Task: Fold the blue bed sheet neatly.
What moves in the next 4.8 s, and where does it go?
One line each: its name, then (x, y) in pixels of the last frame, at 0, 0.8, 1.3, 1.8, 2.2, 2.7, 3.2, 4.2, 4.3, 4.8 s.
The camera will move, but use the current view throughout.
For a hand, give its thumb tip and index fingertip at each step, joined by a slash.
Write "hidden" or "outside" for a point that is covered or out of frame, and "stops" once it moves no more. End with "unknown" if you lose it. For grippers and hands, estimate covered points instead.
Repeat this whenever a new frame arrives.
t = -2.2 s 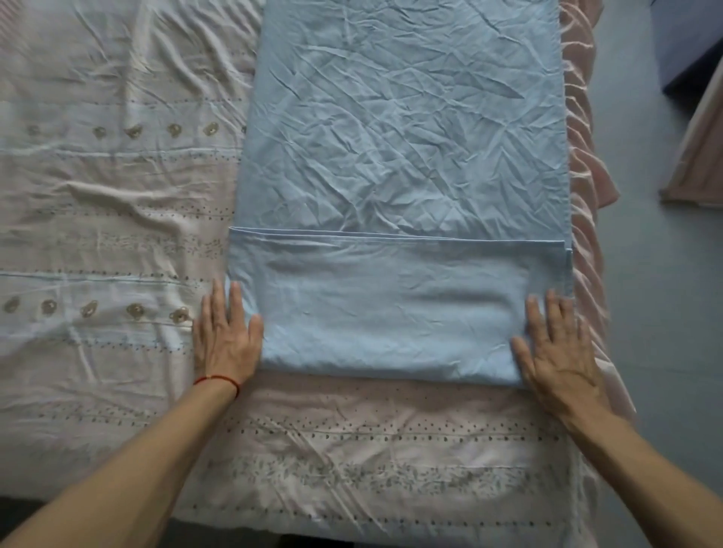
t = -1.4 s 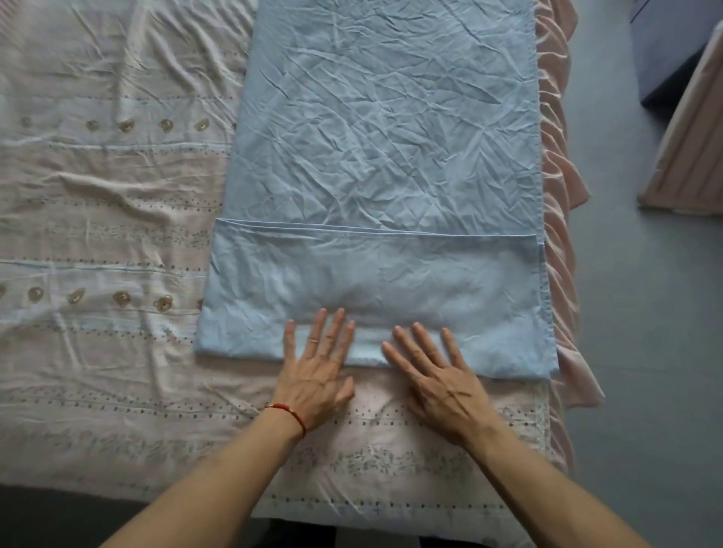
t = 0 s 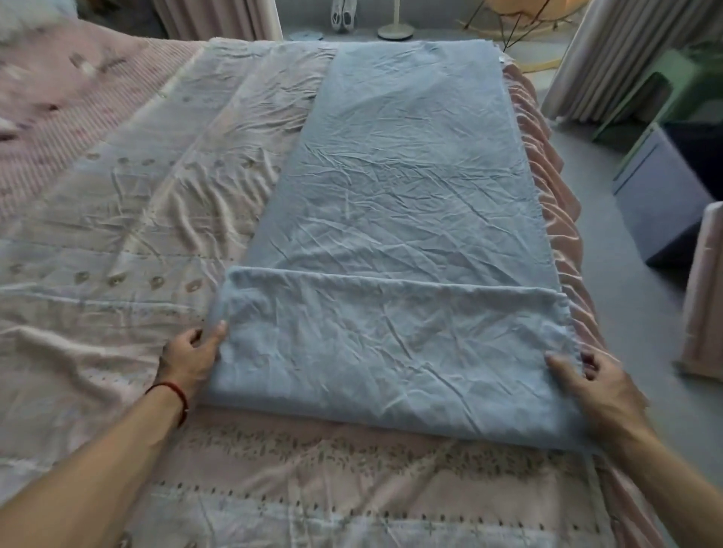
light blue bed sheet: (401, 226) (402, 233) (419, 237) (452, 202) (401, 215) (396, 228) (417, 223) (468, 133) (474, 114) (444, 122)
left hand: (229, 323)/(224, 341) (312, 294)/(304, 267) (309, 295)/(298, 268) (408, 315)/(378, 293) (409, 324)/(376, 295) (407, 324)/(372, 294) (401, 345)/(363, 336) (437, 226)/(392, 230) (435, 177)/(387, 178) (515, 195)/(484, 212)
right hand: (545, 355)/(553, 363) (502, 329)/(516, 295) (496, 337)/(511, 300) (507, 324)/(483, 276) (446, 312)/(415, 284) (447, 316)/(411, 291) (449, 312)/(413, 285) (467, 226)/(440, 258) (460, 176)/(436, 217) (502, 190)/(497, 204)

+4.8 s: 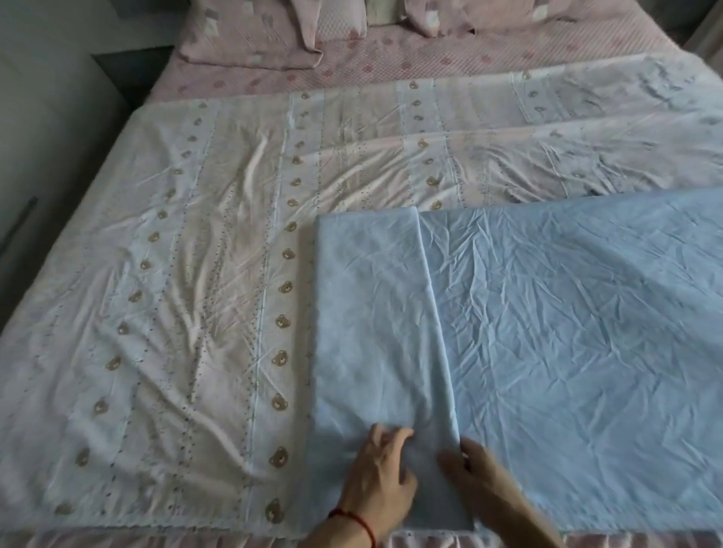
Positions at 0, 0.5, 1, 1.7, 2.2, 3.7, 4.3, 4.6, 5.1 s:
light blue bed sheet: (542, 362) (527, 350) (494, 290) (479, 282) (481, 324) (706, 350) outside (674, 303) (662, 322)
left hand: (409, 472)/(413, 439) (336, 347)/(305, 331) (332, 228)/(325, 248) (328, 221)/(325, 237) (339, 232)/(334, 241) (469, 456)/(460, 441) (610, 432)/(597, 410) (487, 326)/(464, 300) (480, 304)/(443, 299)
right hand: (431, 458)/(440, 464) (428, 338)/(438, 363) (415, 230)/(421, 251) unknown

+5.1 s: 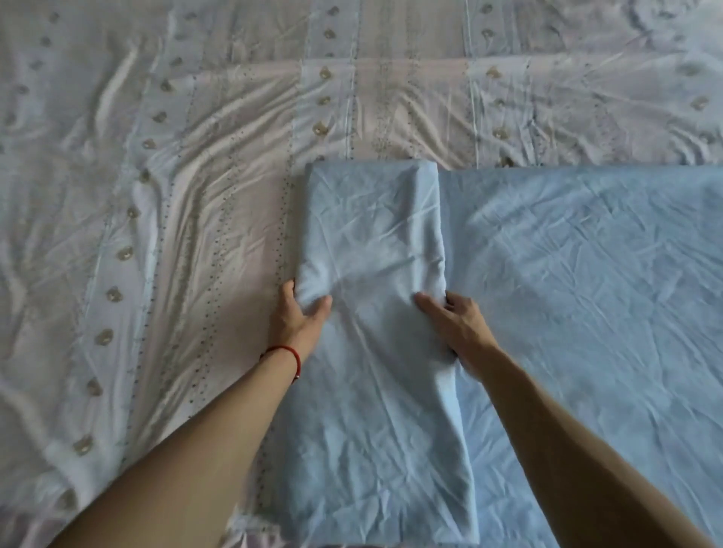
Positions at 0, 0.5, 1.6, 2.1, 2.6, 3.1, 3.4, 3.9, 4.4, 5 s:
light blue bed sheet: (514, 339) (523, 358) (466, 322) (520, 347) (709, 389) (700, 382) (677, 373) (685, 353) (658, 288) (647, 282)
left hand: (328, 296)/(296, 284) (324, 446)/(307, 446) (323, 267)/(311, 284) (318, 278)/(300, 285) (551, 249)/(525, 244) (530, 395)/(533, 363) (521, 402)/(527, 356) (551, 343)/(538, 292) (547, 226)/(556, 186) (540, 225)/(549, 183)
right hand: (416, 296)/(420, 310) (434, 457)/(450, 491) (394, 204)/(403, 172) (418, 334)/(429, 295) (560, 341)/(520, 339) (654, 453)/(662, 464) (645, 471)/(657, 491) (588, 350)/(593, 307) (562, 228)/(585, 192) (552, 228)/(577, 192)

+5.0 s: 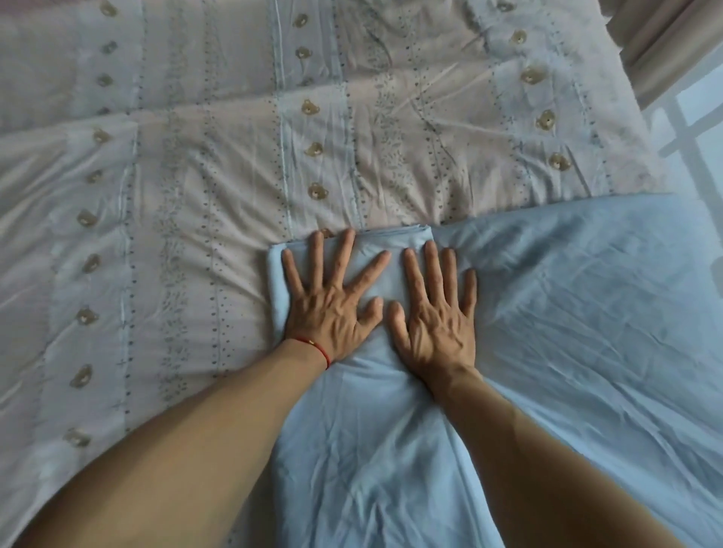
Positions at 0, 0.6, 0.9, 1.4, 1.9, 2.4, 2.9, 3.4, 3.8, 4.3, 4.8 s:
light blue bed sheet: (497, 367) (547, 461) (555, 481) outside (701, 504) (676, 474) (670, 473) outside hidden hidden hidden
left hand: (378, 299)/(379, 248) outside/(379, 513) (309, 533)/(268, 526) outside (567, 509)/(523, 450) (553, 488)/(494, 448) (484, 327)/(518, 268) (592, 285)/(586, 259) unknown
right hand: (391, 303)/(415, 252) outside/(427, 491) outside outside outside outside/(589, 541) outside outside unknown

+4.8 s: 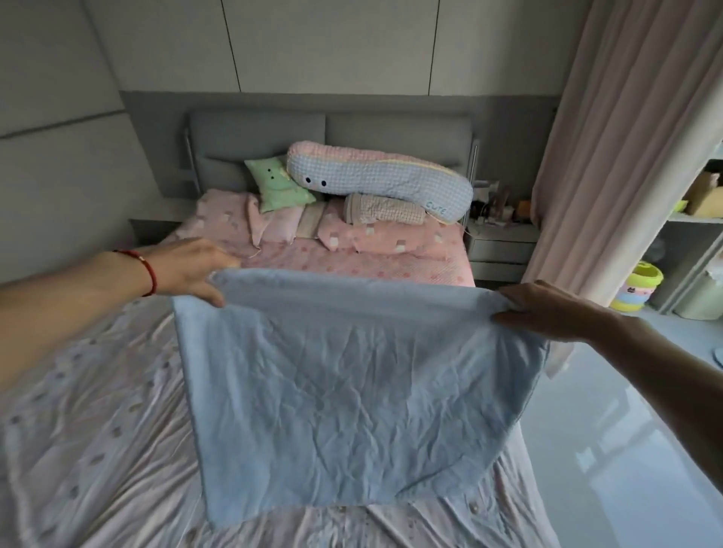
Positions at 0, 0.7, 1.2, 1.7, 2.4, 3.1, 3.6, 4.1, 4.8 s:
light blue bed sheet: (356, 390) (372, 267) (368, 431) (365, 501) (365, 513) (366, 499) (368, 505) outside outside
left hand: (225, 307)/(229, 281) (243, 234)/(257, 220) (256, 471)/(264, 460) outside (290, 457)/(299, 443) (298, 420)/(293, 412) (290, 405)/(290, 402) (230, 523)/(249, 505) outside
right hand: (493, 318)/(502, 311) (505, 248)/(483, 228) (479, 481)/(463, 470) outside (430, 447)/(442, 438) (440, 436)/(451, 424) (449, 414)/(455, 413) (495, 536)/(481, 518) outside

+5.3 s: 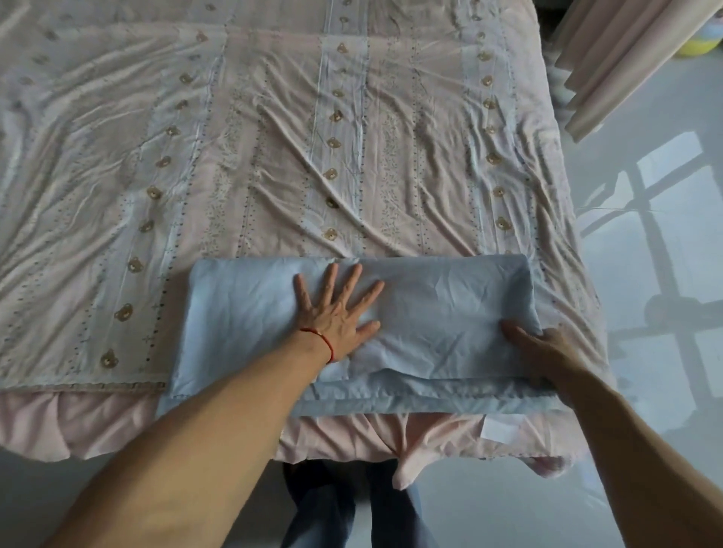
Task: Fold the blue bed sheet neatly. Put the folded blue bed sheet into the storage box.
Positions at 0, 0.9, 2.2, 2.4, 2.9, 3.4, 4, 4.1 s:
light blue bed sheet: (361, 333) (264, 322) (283, 331) (282, 328) (199, 427) hidden outside outside
left hand: (376, 318)/(377, 277) (156, 300)/(205, 309) (237, 309)/(201, 313) (251, 309)/(201, 312) (116, 405)/(106, 423) unknown
right hand: (500, 320)/(517, 341) (167, 338)/(196, 326) (283, 308)/(310, 265) (286, 307)/(312, 267) (286, 325)/(305, 349) unknown

